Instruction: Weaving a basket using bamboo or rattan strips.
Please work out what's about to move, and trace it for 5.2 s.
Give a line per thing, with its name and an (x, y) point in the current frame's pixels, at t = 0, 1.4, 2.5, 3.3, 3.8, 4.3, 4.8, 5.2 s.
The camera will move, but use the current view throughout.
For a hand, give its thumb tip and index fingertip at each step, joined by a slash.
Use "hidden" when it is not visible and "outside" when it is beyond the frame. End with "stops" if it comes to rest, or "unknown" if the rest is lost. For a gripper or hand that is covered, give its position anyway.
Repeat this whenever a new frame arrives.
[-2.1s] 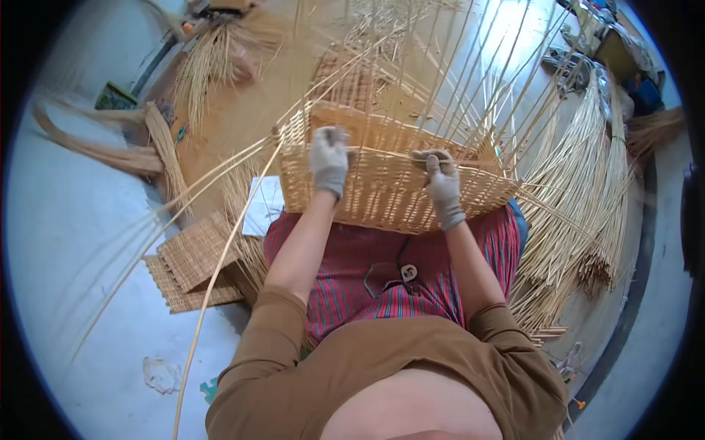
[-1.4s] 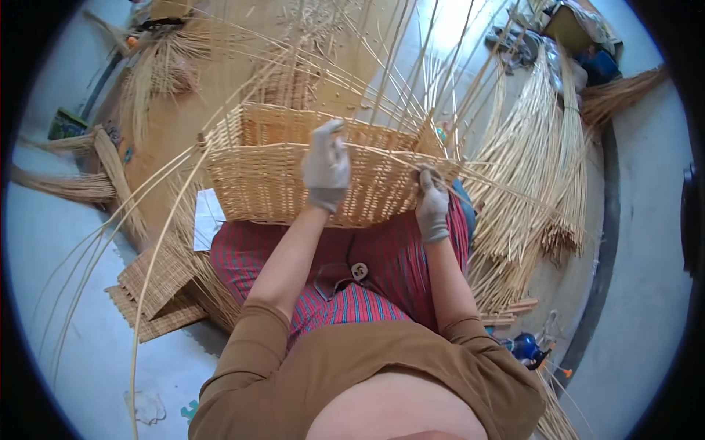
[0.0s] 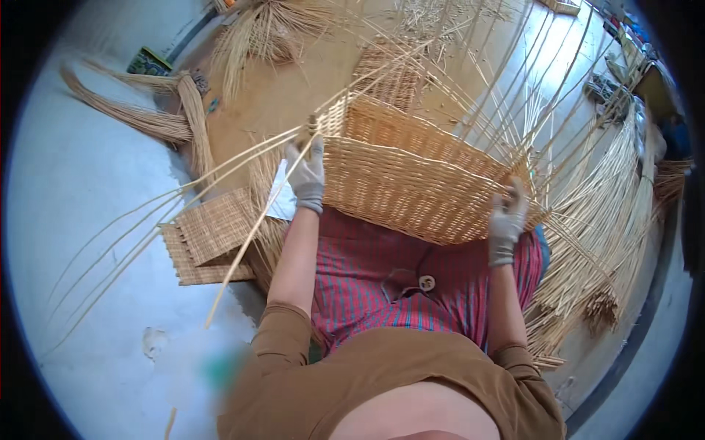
long rattan strip: (256, 225) (358, 165) (496, 193) hidden hidden hidden hidden hidden
long rattan strip: (171, 220) (171, 220) (171, 220) (171, 220) (171, 220) (173, 207) (258, 231) (358, 135)
left hand: (317, 142)/(305, 139) (366, 129)/(369, 108) (430, 151)/(431, 132) (467, 187)/(498, 170) (516, 205)/(538, 195) (311, 143)/(300, 137) (310, 142)/(310, 112) (340, 130)/(328, 113)
right hand: (491, 196)/(503, 179) (465, 146)/(467, 141) (504, 196)/(503, 194) (536, 151)/(557, 130) (560, 201)/(569, 193) (463, 195)/(460, 182) (282, 223)/(279, 211) (418, 119)/(409, 119)

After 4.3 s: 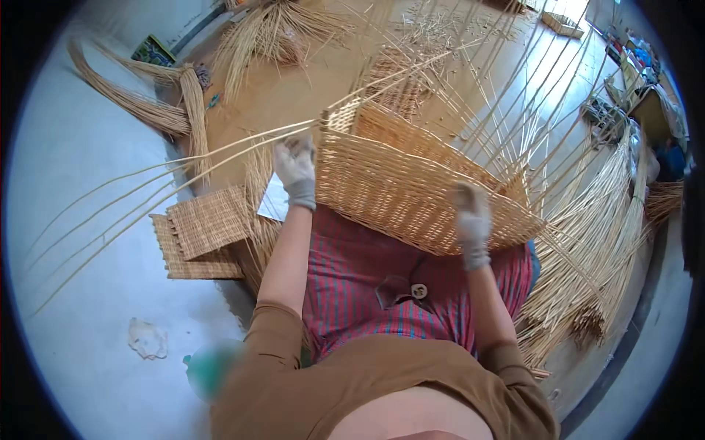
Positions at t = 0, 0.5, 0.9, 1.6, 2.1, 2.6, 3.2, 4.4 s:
long rattan strip: (176, 189) (265, 223) (402, 141) (450, 168) hidden hidden hidden hidden
left hand: (316, 142)/(306, 136) (315, 142)/(318, 113) (345, 133)/(335, 115) (332, 135)/(320, 121) (395, 136)/(386, 145) (418, 179)/(445, 153) (450, 185)/(477, 169) (331, 150)/(323, 133)
right hand: (462, 205)/(460, 191) (284, 219)/(282, 206) (424, 128)/(415, 127) (451, 171)/(449, 167) (451, 100)/(463, 81) (489, 128)/(502, 106) (524, 164)/(540, 151) (363, 88)/(384, 89)

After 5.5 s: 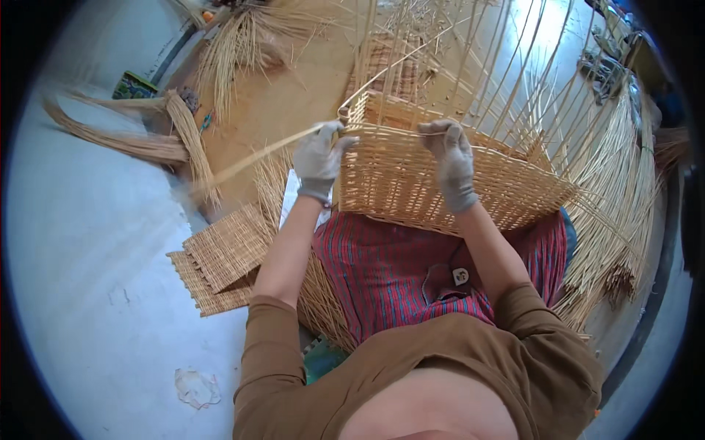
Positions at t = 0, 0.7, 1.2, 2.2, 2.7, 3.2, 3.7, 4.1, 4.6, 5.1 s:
rectangular wicker basket: (443, 174) (453, 172) (452, 175) (455, 173) (467, 174) (452, 175) (439, 172) (442, 161) (447, 164) (452, 168)
long rattan strip: (226, 174) (472, 152) hidden hidden hidden hidden hidden hidden hidden hidden
long rattan strip: (215, 181) (220, 167) (220, 167) (220, 167) (220, 167) (220, 167) (221, 191) (264, 241) (399, 149) (424, 144)
left hand: (359, 141)/(341, 130) (388, 145)/(408, 124) (418, 151)/(446, 125) (464, 164)/(487, 143) (520, 181)/(545, 169) (543, 206)/(550, 180) (332, 138)/(324, 135) (331, 148)/(328, 131) (355, 141)/(355, 120) (357, 121)/(351, 116)
right hand: (454, 127)/(438, 129) (481, 129)/(494, 107) (467, 79)/(490, 48) (550, 146)/(563, 135) (576, 185)/(591, 176) (589, 226)/(586, 228) (399, 426)/(441, 384) (287, 237)/(279, 228) (445, 140)/(430, 140) (391, 35)/(409, 5)

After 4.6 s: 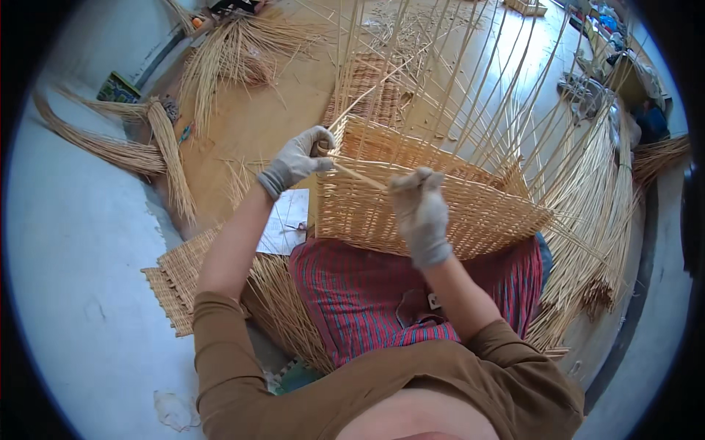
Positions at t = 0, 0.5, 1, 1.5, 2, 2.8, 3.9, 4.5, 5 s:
long rattan strip: (380, 187) (405, 180) (424, 176) (438, 172) hidden hidden hidden hidden hidden
left hand: (333, 167)/(334, 146) (335, 145)/(330, 140) (332, 142)/(326, 136) (342, 148)/(332, 137) (347, 143)/(334, 132) (353, 137)/(340, 120) (391, 143)/(380, 154) (397, 147)/(383, 157) (413, 143)/(392, 143)
right hand: (424, 170)/(409, 170) (376, 60)/(398, 31) (359, 53)/(370, 27) (419, 187)/(419, 182) (359, 141)/(371, 137) (427, 195)/(429, 184) (419, 129)/(434, 105) (452, 136)/(482, 121) (469, 190)/(477, 174)

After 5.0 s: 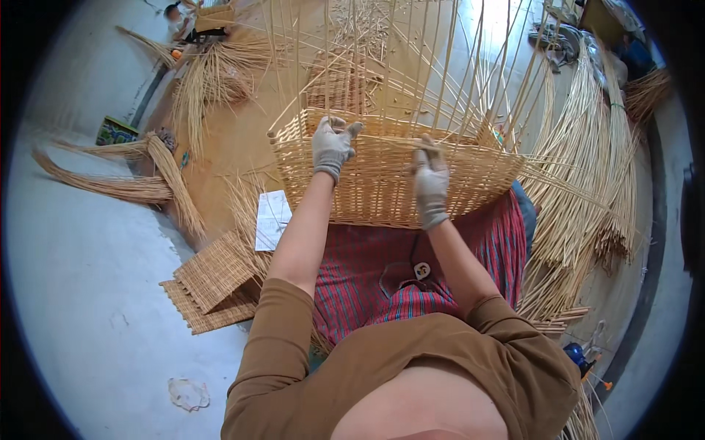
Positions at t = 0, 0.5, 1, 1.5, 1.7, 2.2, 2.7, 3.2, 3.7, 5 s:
rectangular wicker basket: (391, 174) (388, 175) (389, 172) (375, 169) (372, 171) (359, 164) (368, 166) (393, 162) (381, 166) (387, 166)
red-handled pruning shears: hidden hidden hidden hidden hidden hidden hidden (518, 242) (446, 169) (442, 126)
thin rattan strip end: hidden (444, 150) (421, 191) (369, 250) (350, 271) (358, 263) (375, 253) (378, 249) (386, 254) (430, 233)
left hand: (359, 122)/(342, 127) (358, 139)/(348, 134) (389, 149)/(391, 158) (352, 169)/(356, 171) (357, 177)/(362, 179) (354, 177)/(356, 176) (369, 179)/(377, 182) (381, 185)/(390, 191) (391, 191)/(395, 196) (398, 168)/(401, 166)
right hand: (418, 152)/(424, 135) (450, 161)/(448, 143) (463, 138)/(452, 133) (471, 155)/(466, 144) (540, 215)/(539, 207) (496, 277)/(496, 276) (479, 293)/(484, 292) (522, 248)/(522, 234) (435, 167)/(474, 185) (428, 126)/(465, 132)

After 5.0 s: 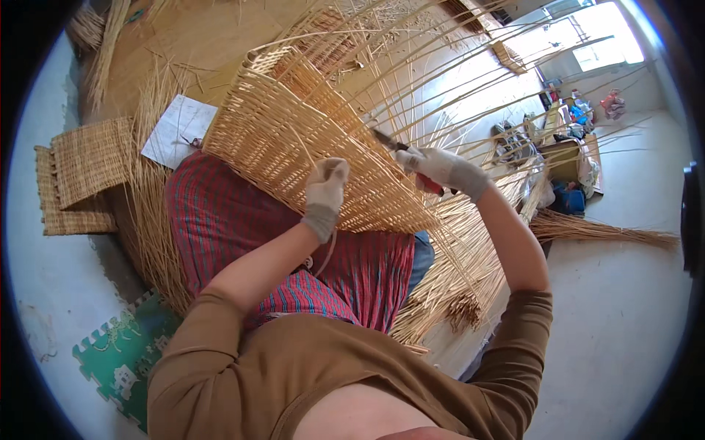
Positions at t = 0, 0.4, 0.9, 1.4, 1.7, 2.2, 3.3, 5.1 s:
rectangular wicker basket: (308, 145) (308, 145) (308, 145) (308, 145) (308, 145) (308, 145) (300, 152) (319, 156)
red-handled pruning shears: (408, 159) (389, 171) (383, 167) (382, 166) (400, 230) hidden (412, 312) hidden
thin rattan strip end: (333, 236) (363, 240) (356, 236) (356, 238) (332, 255) hidden hidden hidden
left hand: (338, 164)/(340, 163) (374, 168)/(372, 169) (370, 178)/(368, 173) (369, 175)/(368, 173) (344, 197)/(350, 189) unknown
right hand: (398, 152)/(419, 176) (373, 159)/(394, 185) (368, 164)/(387, 183) (372, 166)/(390, 190) (398, 244)/(389, 247) (374, 293)/(372, 294) (407, 102)/(434, 96) (306, 26)/(332, 39)

